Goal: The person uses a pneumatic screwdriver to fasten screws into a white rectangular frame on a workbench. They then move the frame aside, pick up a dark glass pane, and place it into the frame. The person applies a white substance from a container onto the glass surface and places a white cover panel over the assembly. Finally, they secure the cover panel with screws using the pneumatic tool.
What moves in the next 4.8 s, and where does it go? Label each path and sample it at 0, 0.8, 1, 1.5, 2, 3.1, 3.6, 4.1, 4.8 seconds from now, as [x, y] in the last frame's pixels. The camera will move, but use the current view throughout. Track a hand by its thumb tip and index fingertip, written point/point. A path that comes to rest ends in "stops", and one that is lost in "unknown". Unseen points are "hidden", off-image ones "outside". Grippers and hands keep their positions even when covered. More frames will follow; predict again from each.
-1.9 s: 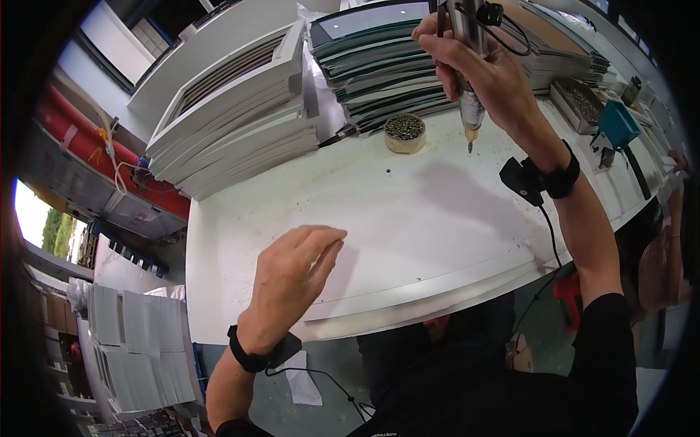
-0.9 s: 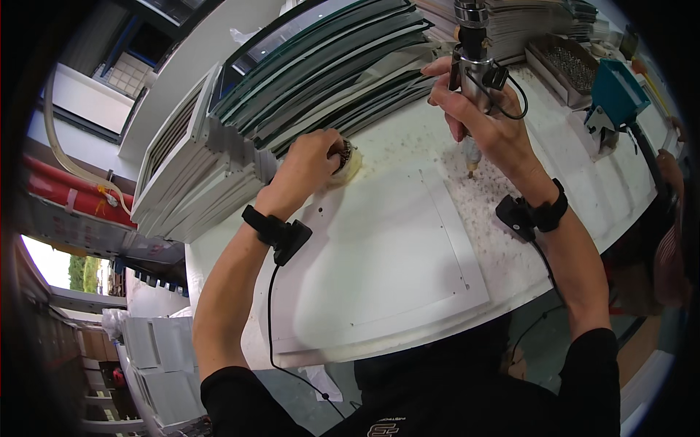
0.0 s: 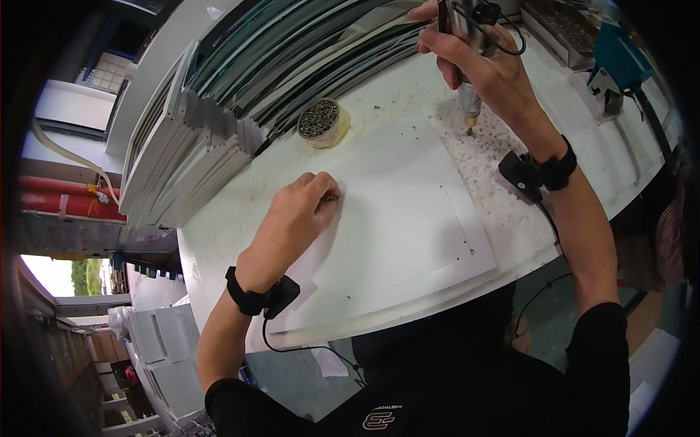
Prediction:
pneumatic screwdriver: [464, 44] [467, 39] [465, 40] [464, 40] [466, 41] [472, 52] [467, 46] [432, 29] [476, 43]
left hand: [331, 201]/[331, 191] [368, 112]/[365, 111] [372, 109]/[366, 110] [371, 108]/[370, 106] [377, 107]/[372, 105] [340, 197]/[336, 190] [363, 202]/[361, 196] [396, 339]/[407, 335] [310, 128]/[309, 113]
right hand: [428, 30]/[420, 22] [434, 38]/[418, 26] [431, 41]/[418, 29] [429, 39]/[423, 29] [430, 37]/[421, 26] [438, 30]/[428, 23] [429, 31]/[423, 24] [415, 42]/[411, 38] [445, 28]/[436, 26]

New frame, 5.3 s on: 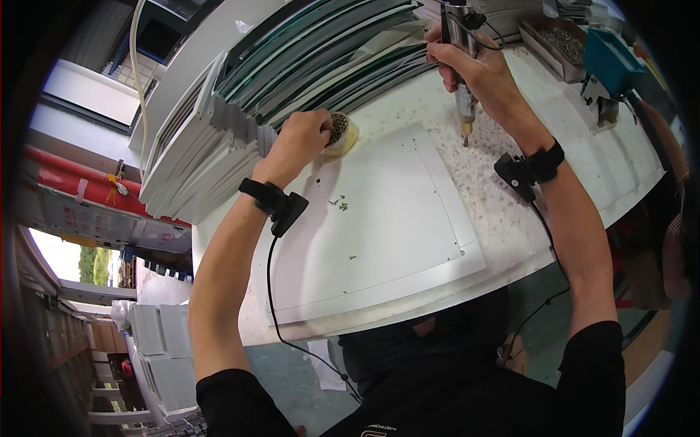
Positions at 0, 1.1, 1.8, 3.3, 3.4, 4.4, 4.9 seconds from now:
pneumatic screwdriver: [460, 55] [466, 55] [453, 85] [225, 303] [224, 304] [198, 318] [193, 311]
small metal screw: hidden hidden [330, 221] [320, 315] [320, 315] [301, 311] [262, 312]
left hand: [326, 133]/[325, 127] [305, 208]/[305, 203] [318, 233]/[317, 227] [295, 328]/[292, 318] [295, 328]/[291, 318] [283, 324]/[271, 316] [278, 312]/[266, 301]
right hand: [434, 45]/[426, 40] [438, 44]/[434, 39] [412, 58]/[400, 44] [184, 269]/[184, 275] [183, 270]/[183, 277] [156, 295]/[167, 295] [165, 301]/[174, 300]

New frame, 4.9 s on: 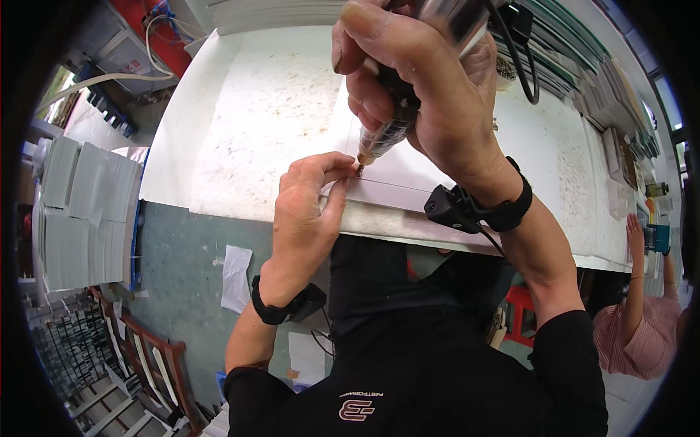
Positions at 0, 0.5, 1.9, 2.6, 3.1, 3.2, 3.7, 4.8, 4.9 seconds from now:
pneumatic screwdriver: [416, 76] [421, 72] [619, 107] [609, 81] [584, 63] [579, 56] [560, 38] outside outside
small metal screw: hidden hidden hidden hidden [418, 143] [418, 144] [417, 140] [377, 71] [375, 72]
left hand: [341, 184]/[345, 160] [346, 185]/[349, 162] [454, 123]/[458, 113] [459, 120]/[459, 115] [445, 117]/[435, 105] [441, 116]/[430, 105] [433, 112]/[423, 103] [363, 73]/[368, 62] [363, 73]/[367, 62]
right hand: outside/[347, 20] [368, 10]/[363, 28] [632, 65]/[612, 58] [622, 49]/[602, 40] [617, 28]/[594, 13] unknown

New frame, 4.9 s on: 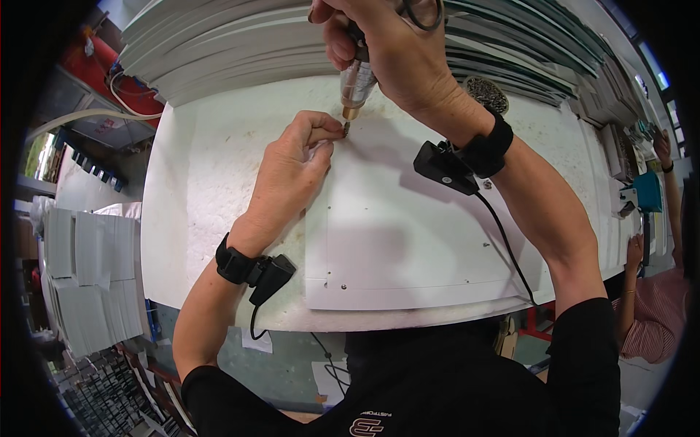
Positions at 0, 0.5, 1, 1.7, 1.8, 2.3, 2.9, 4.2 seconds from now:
pneumatic screwdriver: [364, 38] [356, 51] [549, 79] [627, 235] [632, 243] [641, 260] [636, 255] [641, 267]
small metal screw: [486, 245] [486, 245] [486, 245] hidden hidden hidden [510, 262] [559, 271]
left hand: [332, 146]/[334, 127] [335, 178]/[335, 143] [348, 177]/[351, 153] [470, 243]/[475, 237] [465, 240]/[472, 237] [509, 258]/[504, 252] [516, 265]/[509, 253] [528, 266]/[544, 255]
right hand: outside [295, 12]/[313, 45] unknown

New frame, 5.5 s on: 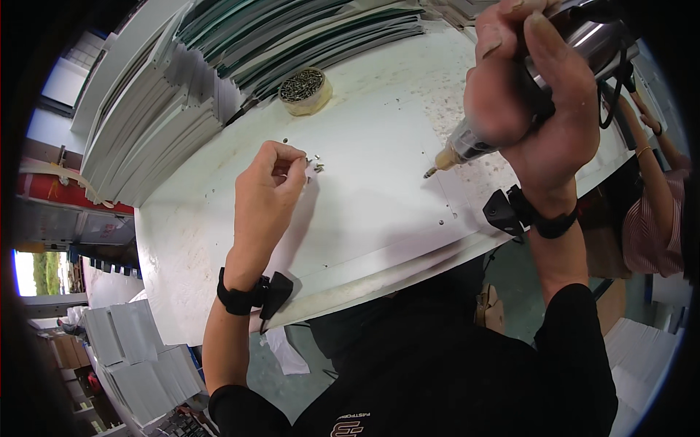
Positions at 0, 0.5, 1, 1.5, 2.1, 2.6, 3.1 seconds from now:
pneumatic screwdriver: [525, 96] [476, 70] [458, 61] [397, 7] [393, 15] [382, 23] [405, 26]
small metal screw: [305, 160] [366, 178] [372, 175] [383, 101] [387, 104] stops
left hand: [308, 162]/[305, 160] [356, 179]/[352, 168] [363, 172]/[365, 161] [371, 109]/[377, 103] [374, 121]/[379, 107] [379, 139]/[379, 106] [328, 139]/[334, 114]
right hand: [556, 27]/[512, 19] outside outside outside outside [332, 12]/[356, 32] outside/[343, 5]

